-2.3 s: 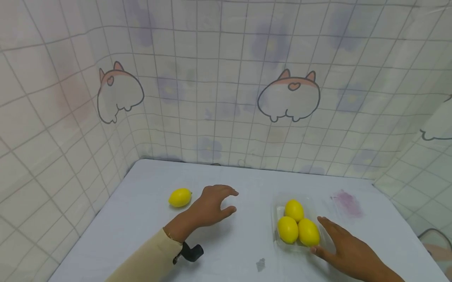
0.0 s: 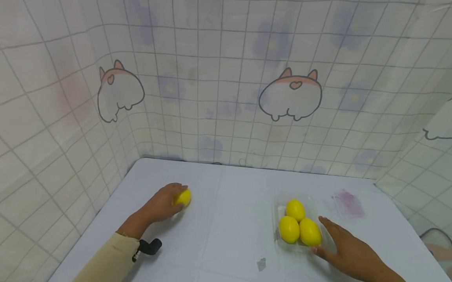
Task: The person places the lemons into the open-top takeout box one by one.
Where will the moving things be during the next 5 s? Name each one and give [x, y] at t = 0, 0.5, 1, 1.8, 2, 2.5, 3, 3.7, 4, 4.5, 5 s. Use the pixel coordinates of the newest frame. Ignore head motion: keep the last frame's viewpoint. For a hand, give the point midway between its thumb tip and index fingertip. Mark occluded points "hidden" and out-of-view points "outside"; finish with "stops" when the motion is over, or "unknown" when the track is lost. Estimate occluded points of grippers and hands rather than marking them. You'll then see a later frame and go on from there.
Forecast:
yellow lemon: [182, 197] [183, 199] [189, 199] [210, 199] [218, 200] [235, 200] [252, 199] [272, 199] [277, 199] [282, 201] [287, 202]
left hand: [186, 194] [186, 196] [192, 197] [212, 197] [220, 197] [236, 198] [253, 197] [272, 198] [276, 197] [282, 199] [285, 199]

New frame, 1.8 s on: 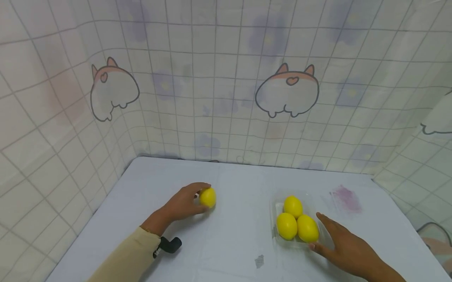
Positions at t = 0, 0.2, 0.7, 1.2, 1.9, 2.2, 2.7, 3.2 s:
yellow lemon: [207, 197] [215, 198] [232, 198] [249, 196] [269, 197] [274, 197] [279, 198] [284, 199]
left hand: [209, 195] [217, 196] [233, 196] [250, 195] [269, 195] [273, 195] [280, 196] [282, 196]

